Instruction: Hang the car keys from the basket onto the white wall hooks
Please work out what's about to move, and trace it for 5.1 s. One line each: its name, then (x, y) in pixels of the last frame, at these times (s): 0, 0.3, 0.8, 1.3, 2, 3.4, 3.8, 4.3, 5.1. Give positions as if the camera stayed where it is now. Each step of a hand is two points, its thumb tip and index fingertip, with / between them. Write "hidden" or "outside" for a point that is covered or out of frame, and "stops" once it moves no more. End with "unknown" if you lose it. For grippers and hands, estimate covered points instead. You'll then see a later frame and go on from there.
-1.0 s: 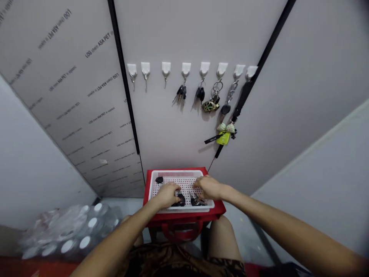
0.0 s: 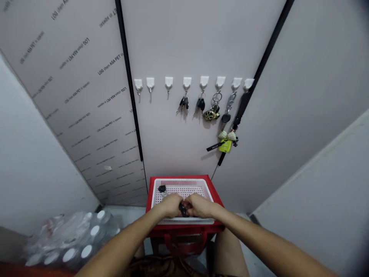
black and brass key bunch: (199, 210) (199, 210) (199, 210) (199, 210) (199, 210) (162, 185) (152, 134) (147, 105) (151, 106)
round-headed black key bunch: (183, 209) (175, 180) (167, 175) (159, 103) (167, 105) stops
left hand: (181, 215)/(182, 208) (177, 185)/(179, 180) (170, 176)/(171, 168) (161, 108)/(159, 99) (172, 170)/(174, 165) (168, 173)/(170, 174) (151, 127)/(150, 125) (145, 111)/(145, 105) (156, 185)/(160, 182)
right hand: (190, 214)/(188, 213) (181, 188)/(177, 183) (173, 173)/(174, 177) (166, 93)/(166, 94) (188, 189)/(182, 184) (173, 177)/(170, 177) (154, 128)/(155, 131) (150, 101)/(150, 102) (165, 190)/(164, 191)

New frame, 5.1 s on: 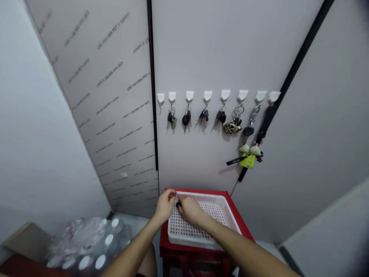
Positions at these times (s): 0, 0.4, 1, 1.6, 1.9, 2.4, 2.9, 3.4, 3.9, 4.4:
small black-headed key set: (179, 205) (177, 191) (173, 168) (159, 111) (161, 116) (161, 116) (161, 116) (160, 115) (165, 111) (173, 138)
black and brass key bunch: (172, 119) (172, 119) (172, 119) (172, 119) (172, 119) (172, 119) (172, 119) (172, 119) (172, 112) (172, 101)
round-headed black key bunch: (186, 119) (186, 119) (186, 119) (186, 119) (186, 119) (186, 119) (186, 119) (187, 118) (190, 100) (182, 114)
left hand: (173, 199)/(178, 195) (176, 201)/(181, 198) (175, 167)/(175, 161) (157, 112)/(156, 110) (165, 148)/(163, 144) (225, 135)/(201, 102) (209, 140)/(198, 119) (170, 119)/(156, 111) (164, 111)/(166, 112) (163, 96)/(165, 97)

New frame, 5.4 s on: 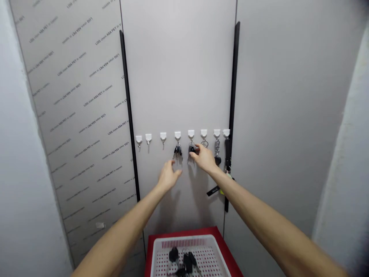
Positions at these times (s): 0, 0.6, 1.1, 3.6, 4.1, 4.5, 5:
slim black key bunch: (178, 151) (180, 137) hidden (176, 260) stops
black keys on ring: (192, 149) (191, 142) (187, 208) hidden hidden hidden hidden
black keys with silver clip: (217, 158) (217, 158) (217, 158) (201, 243) (206, 268) (206, 268) hidden
neon green fob with black strap: (225, 183) (225, 183) (225, 183) (225, 183) (226, 183) (223, 163) (201, 260)
left hand: (180, 171)/(175, 163) (178, 141)/(178, 135) (177, 142)/(179, 141) (172, 274)/(178, 250) unknown
right hand: (192, 152)/(195, 144) (192, 135)/(191, 136) (190, 195)/(186, 197) (201, 221)/(201, 224) (225, 153)/(229, 154) (230, 138)/(228, 142) (202, 222)/(202, 228)

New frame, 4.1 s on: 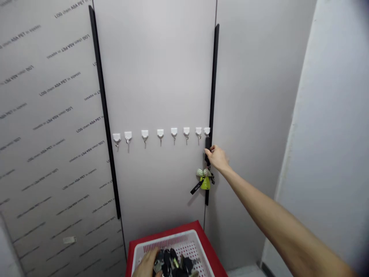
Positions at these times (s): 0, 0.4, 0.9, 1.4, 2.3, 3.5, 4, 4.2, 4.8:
slim black key bunch: (158, 262) (158, 262) (156, 264) hidden hidden (158, 267) (158, 259) (161, 251) (173, 227)
neon green fob with black strap: (205, 178) (203, 159) (183, 257) (188, 253) stops
right hand: (205, 150)/(208, 151) (209, 135)/(208, 139) (183, 219)/(183, 224) (186, 206)/(185, 211) (179, 163)/(178, 186) (161, 273)/(159, 263) (163, 253)/(164, 259) (164, 248)/(163, 251) (177, 227)/(177, 226)

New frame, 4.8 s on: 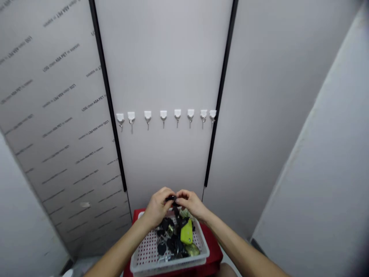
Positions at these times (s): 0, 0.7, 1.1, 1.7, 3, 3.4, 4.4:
slim black key bunch: (172, 200) (212, 125) (213, 130) stops
black keys on ring: hidden hidden hidden hidden (192, 162) (206, 132) (203, 132)
left hand: (172, 201)/(177, 198) (203, 152)/(208, 147) (178, 185)/(181, 182) (163, 237)/(166, 232) (201, 169)/(196, 158) (209, 139)/(210, 128) (166, 242)/(167, 237)
right hand: (176, 200)/(177, 199) (217, 119)/(215, 122) (219, 128)/(217, 127) (176, 237)/(174, 232) (204, 155)/(202, 154) (215, 122)/(214, 122) (177, 245)/(173, 236)

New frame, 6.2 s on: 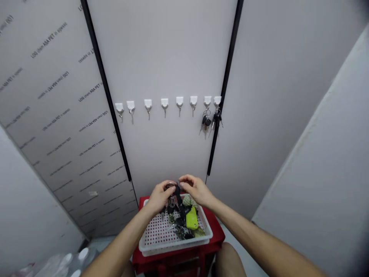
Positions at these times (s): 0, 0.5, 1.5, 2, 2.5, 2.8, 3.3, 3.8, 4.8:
black keys with silver clip: (175, 192) (177, 194) (193, 139) (191, 128) stops
neon green fob with black strap: (191, 217) (191, 217) (191, 217) (191, 217) (191, 217) (190, 220) (182, 206) (184, 154) (179, 155)
left hand: (177, 188)/(178, 186) (177, 182)/(177, 183) (193, 142)/(192, 135) (186, 137)/(186, 131) (165, 213)/(169, 209) (168, 217)/(171, 211) (183, 186)/(189, 186) (183, 138)/(186, 142) (162, 207)/(166, 201)
right hand: (180, 187)/(178, 185) (181, 181)/(179, 180) (196, 124)/(196, 126) (197, 111)/(194, 110) (178, 199)/(180, 198) (175, 197)/(176, 197) (179, 162)/(175, 158) (178, 113)/(178, 117) (180, 210)/(177, 203)

